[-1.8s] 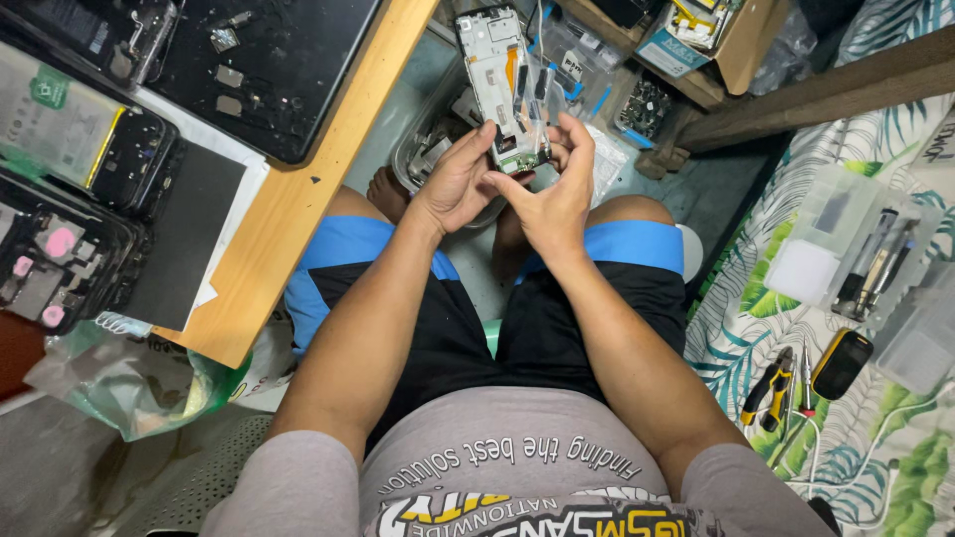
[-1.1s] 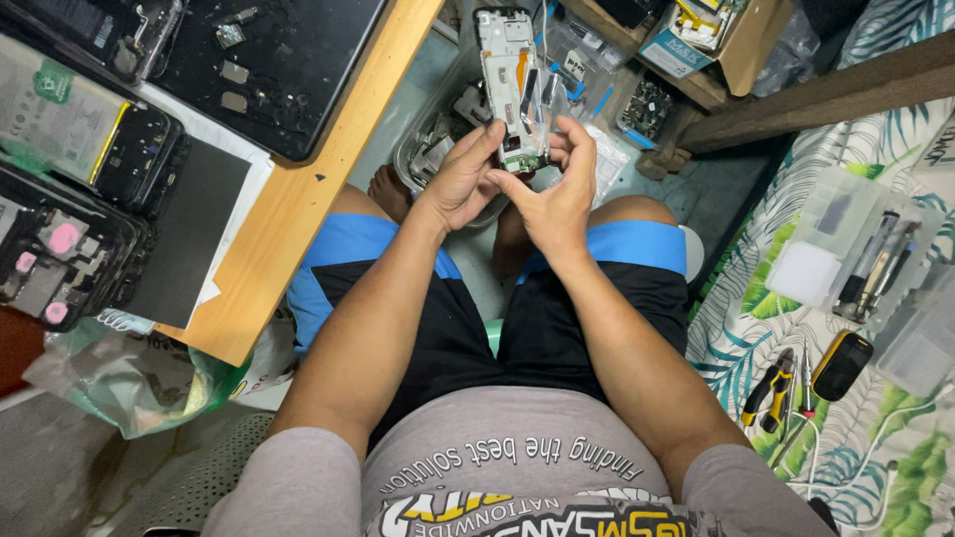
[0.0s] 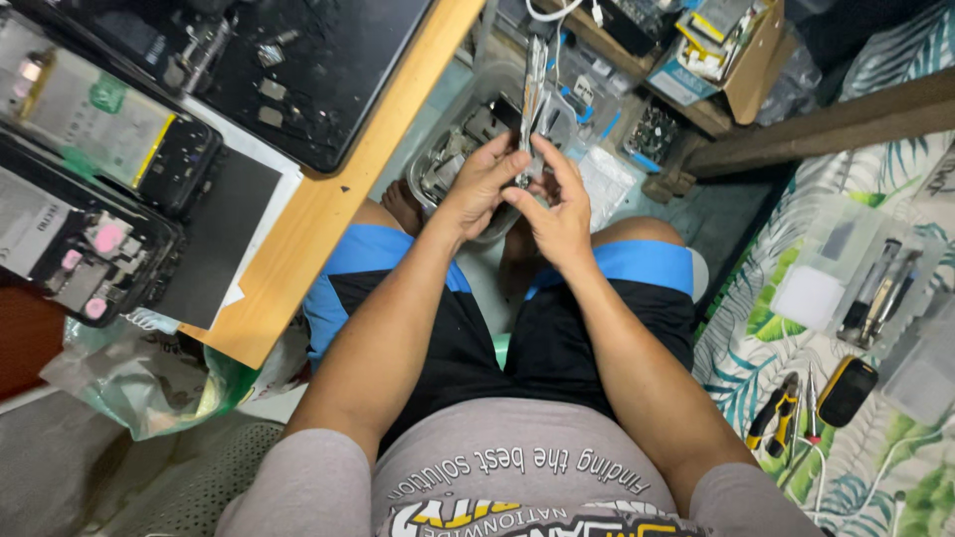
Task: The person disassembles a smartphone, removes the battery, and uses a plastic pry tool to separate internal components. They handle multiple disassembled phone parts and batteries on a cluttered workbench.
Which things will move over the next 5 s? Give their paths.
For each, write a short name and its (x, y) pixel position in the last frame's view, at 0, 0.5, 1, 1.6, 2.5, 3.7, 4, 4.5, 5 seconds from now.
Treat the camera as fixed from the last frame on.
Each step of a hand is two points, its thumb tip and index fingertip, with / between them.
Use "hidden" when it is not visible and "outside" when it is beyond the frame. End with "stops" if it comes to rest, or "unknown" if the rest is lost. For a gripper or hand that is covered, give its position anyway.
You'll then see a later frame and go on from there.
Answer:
silver phone frame with green bottom board: (533, 107) (535, 116) (558, 111) outside hidden hidden hidden hidden hidden
black-edged phone chassis with orange ribbon cable: (87, 113) (87, 113) (87, 113) (87, 113) (87, 113) (87, 113) (87, 113) (87, 113) (147, 120)
yellow-edged battery with green pull tab: (98, 119) (98, 119) (98, 119) (98, 119) (98, 119) (98, 119) (98, 119) (98, 119) (157, 128)
left hand: (526, 154)/(537, 135) (530, 155)/(535, 131) (522, 146)/(523, 124) (527, 156)/(526, 146) (542, 163)/(543, 154) (539, 132)/(558, 143) (465, 161)/(535, 144) (485, 194)/(518, 202) (490, 178)/(513, 186)
right hand: (504, 196)/(535, 140) (515, 192)/(534, 142) (598, 156)/(598, 144) outside (599, 195)/(603, 173) (593, 170)/(594, 144) (469, 272)/(475, 199) (297, 211)/(285, 169) (211, 180)/(224, 119)

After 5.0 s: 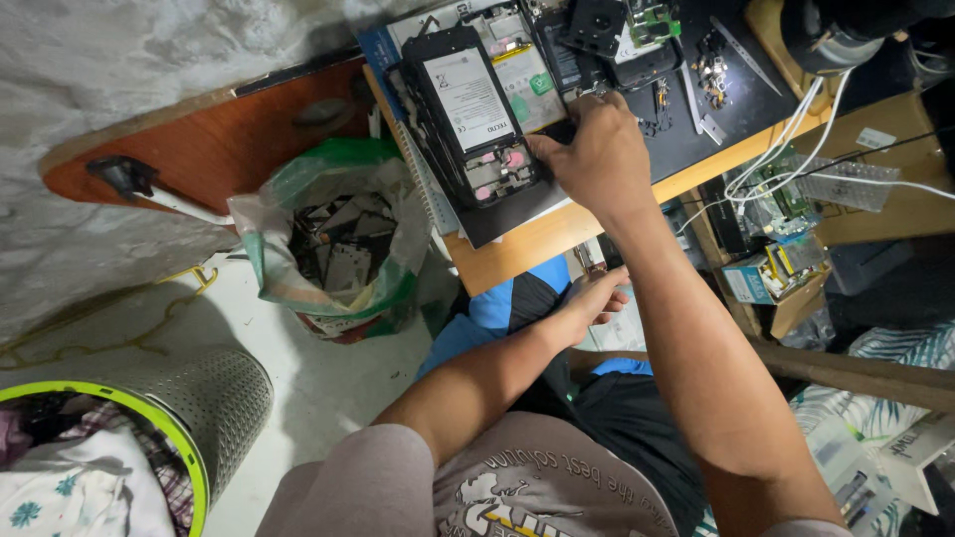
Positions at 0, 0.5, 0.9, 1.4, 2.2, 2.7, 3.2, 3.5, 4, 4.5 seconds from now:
black-edged phone chassis with orange ribbon cable: (524, 82) (558, 61) (666, 245) (628, 289) (642, 288) (641, 292) (645, 285) (634, 278) (619, 276) (612, 279)
yellow-edged battery with green pull tab: (528, 91) (562, 72) (660, 264) (622, 302) (641, 302) (642, 300) (642, 297) (629, 287) (615, 288) (609, 290)
left hand: (627, 269)/(625, 286) (630, 269)/(628, 282) (602, 250)/(639, 261) (614, 253)/(659, 289) (647, 300)/(653, 284) (648, 313)/(645, 272) (633, 298)/(636, 280) (611, 297)/(619, 277) stops
right hand: (529, 142)/(569, 117) (586, 101)/(590, 101) (673, 298)/(666, 291) (621, 328)/(615, 323) (641, 328)/(624, 321) (637, 326)/(620, 321) (645, 325)/(633, 320) (630, 327)/(625, 313) (613, 335)/(613, 308) (606, 339)/(606, 315)

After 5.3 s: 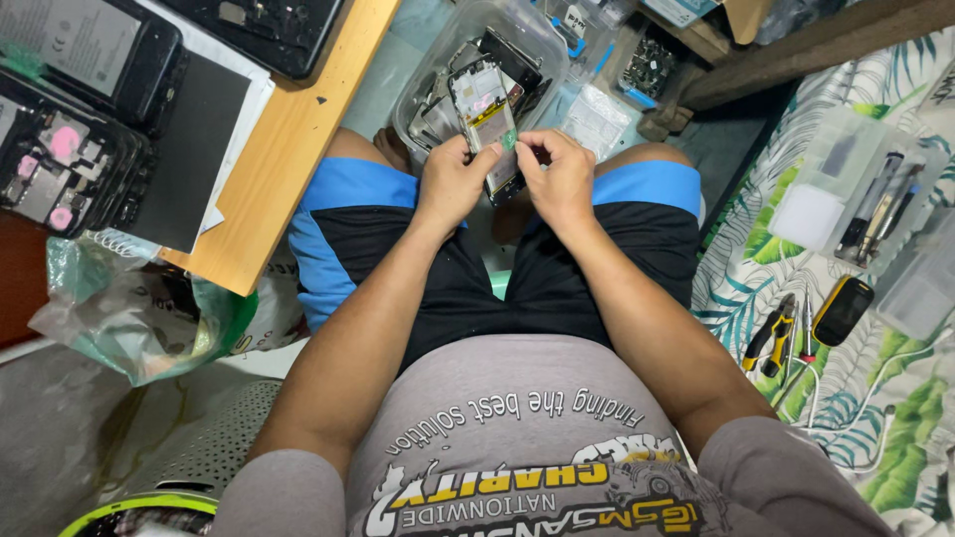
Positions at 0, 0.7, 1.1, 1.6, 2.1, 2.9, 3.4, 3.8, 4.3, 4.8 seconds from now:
black-edged phone chassis with orange ribbon cable: (486, 127) (492, 134) (498, 136) (482, 129) (474, 130) (466, 133) (472, 132) (472, 136) (474, 137) (478, 144)
yellow-edged battery with green pull tab: (494, 143) (497, 146) (500, 150) (486, 144) (476, 149) (468, 152) (471, 147) (473, 151) (475, 155) (483, 163)
left hand: (497, 147)/(494, 145) (501, 156)/(500, 153) (498, 155)/(495, 154) (487, 142)/(487, 135) (487, 139)/(483, 130) (491, 133)/(476, 118) (499, 134)/(476, 118) (498, 137)/(475, 122) (497, 134)/(477, 123) (451, 107)/(496, 114)
right hand: (520, 143)/(524, 139) (522, 150)/(530, 150) (527, 154)/(532, 154) (518, 153)/(519, 144) (514, 151)/(513, 156) (502, 169)/(511, 147) (497, 159)/(515, 165) (497, 163)/(511, 152) (499, 159)/(508, 153) (507, 157)/(508, 145)

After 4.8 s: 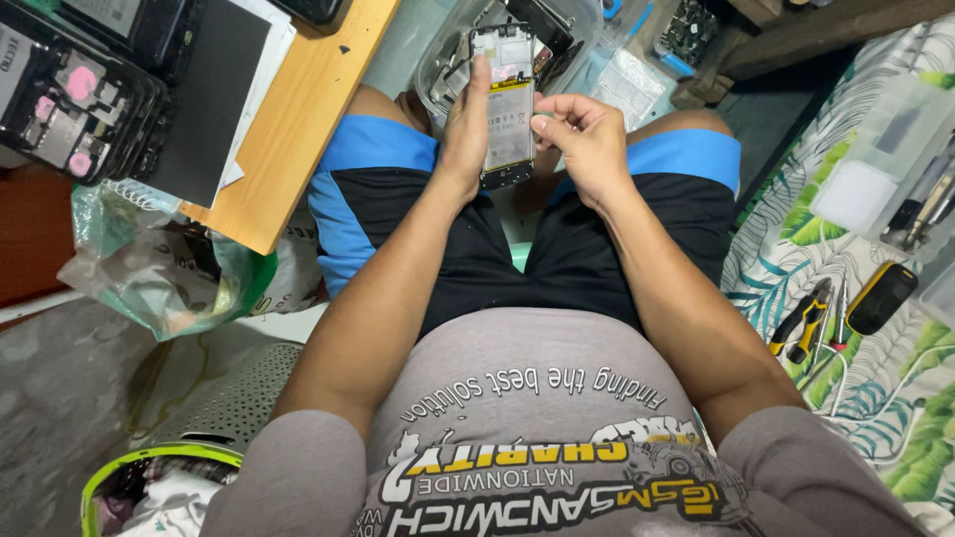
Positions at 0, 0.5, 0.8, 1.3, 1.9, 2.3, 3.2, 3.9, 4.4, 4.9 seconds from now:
black-edged phone chassis with orange ribbon cable: (504, 106) (505, 105) (504, 105) (503, 107) (508, 109) (514, 112) (496, 102) (470, 92) (513, 107) (513, 105)
yellow-edged battery with green pull tab: (509, 127) (508, 124) (506, 124) (507, 125) (508, 128) (513, 134) (513, 132) (605, 82) (617, 80) (595, 102)
left hand: (477, 63)/(525, 73) (465, 56)/(530, 73) (469, 55)/(529, 80) (467, 61)/(530, 79) (476, 61)/(536, 88) (492, 64)/(539, 95) (476, 68)/(523, 94) (426, 53)/(498, 69) (475, 56)/(550, 95) (463, 49)/(558, 91)
right hand: (535, 120)/(536, 108) (536, 118)/(535, 106) (530, 119)/(532, 108) (533, 122)/(533, 112) (524, 125)/(539, 127) (524, 130)/(541, 151) (536, 131)/(556, 154) (606, 89)/(625, 68) (624, 82)/(643, 44) (574, 92)/(588, 74)

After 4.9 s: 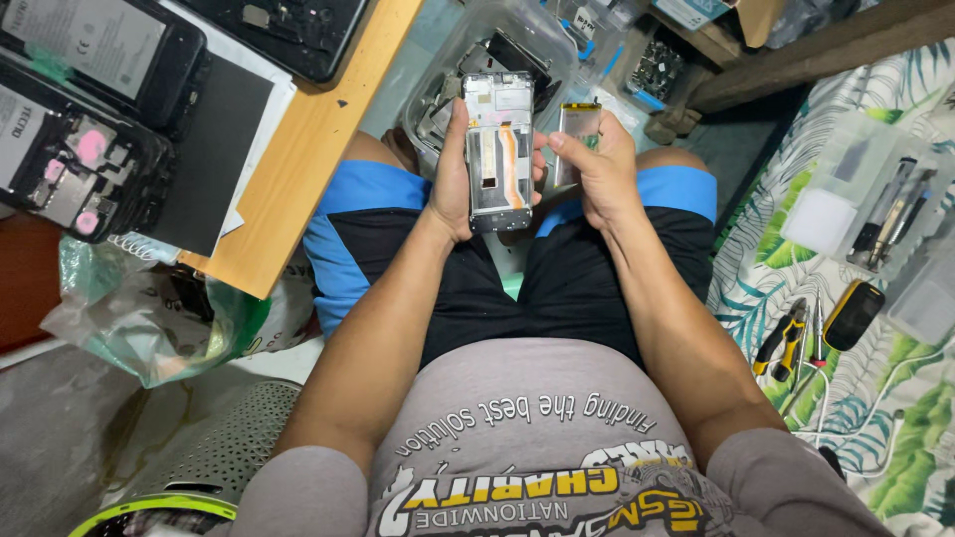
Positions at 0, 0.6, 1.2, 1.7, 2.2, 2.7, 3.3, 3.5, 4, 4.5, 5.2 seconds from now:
black-edged phone chassis with orange ribbon cable: (498, 151) (504, 154) (506, 151) (497, 128) (499, 134) (523, 100) (522, 98) (528, 97) (490, 114) (495, 106) (487, 58)
yellow-edged battery with green pull tab: (576, 145) (703, 44) outside hidden hidden hidden hidden hidden hidden hidden hidden
metal tweezers with red end: (818, 330) (818, 330) (818, 330) (818, 330) (818, 330) (818, 330) (818, 330) (818, 330) (818, 330) (818, 330) (829, 294)
left hand: (450, 102)/(540, 136) (452, 102)/(544, 131) (463, 98)/(537, 128) (445, 83)/(530, 100) (449, 86)/(529, 102) (511, 119)/(511, 93) (516, 119)/(515, 102) (519, 119)/(518, 108) (428, 85)/(525, 84) (442, 76)/(534, 81) (447, 55)/(516, 63)
right hand: (555, 136)/(568, 119) (709, 66)/(709, 56) outside (631, 97)/(637, 78) (522, 226)/(522, 184) (561, 166)/(551, 171) (553, 168)/(546, 177) (555, 168)/(548, 174) (528, 187)/(528, 157) (526, 187)/(538, 160) (818, 268)/(825, 265)

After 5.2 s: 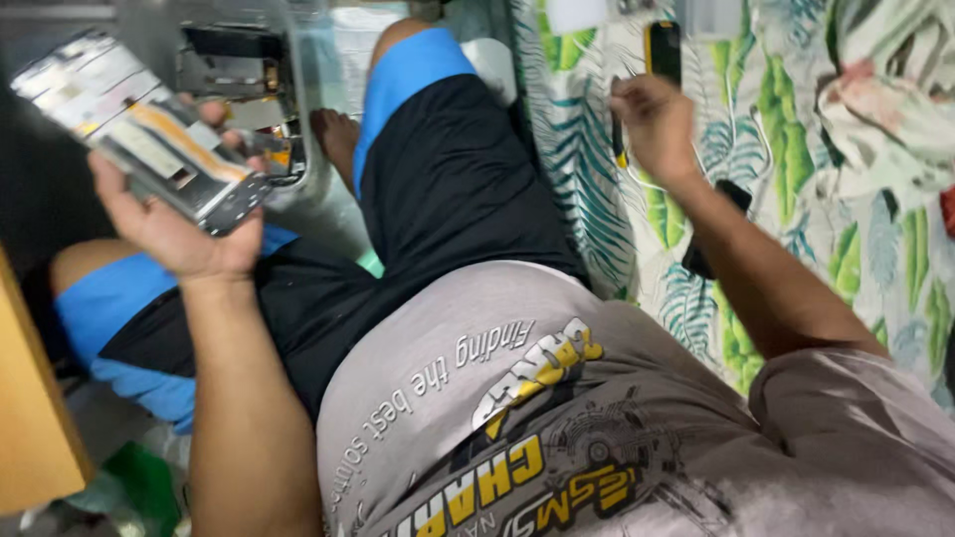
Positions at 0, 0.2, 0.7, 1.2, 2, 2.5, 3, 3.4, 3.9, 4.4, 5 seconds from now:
black-edged phone chassis with orange ribbon cable: (142, 131) (145, 142) (198, 146) (176, 143) (180, 146) (188, 137) (174, 145) (184, 148) stops
metal tweezers with red end: (638, 114) (645, 102) (557, 119) (376, 154) (174, 246) (175, 248) (137, 267) (115, 261) (126, 266) (150, 275) (129, 279)
left hand: (94, 157)/(179, 115) (92, 168)/(179, 134) (137, 157)/(212, 111) (118, 159)/(185, 113) (123, 161)/(186, 118) (143, 157)/(201, 118) (125, 157)/(181, 122) (129, 159)/(182, 123) (132, 157)/(190, 121) (118, 162)/(176, 118) (120, 161)/(179, 119)
right hand: (611, 101)/(615, 94) (667, 120)/(673, 118) (668, 126)/(684, 132) (401, 120)/(404, 111) (229, 223)/(228, 213) (211, 216)/(258, 207) (203, 242)/(170, 234) (211, 241)/(178, 230) (213, 239)/(179, 230) (225, 245)/(205, 245) (213, 248)/(192, 249)

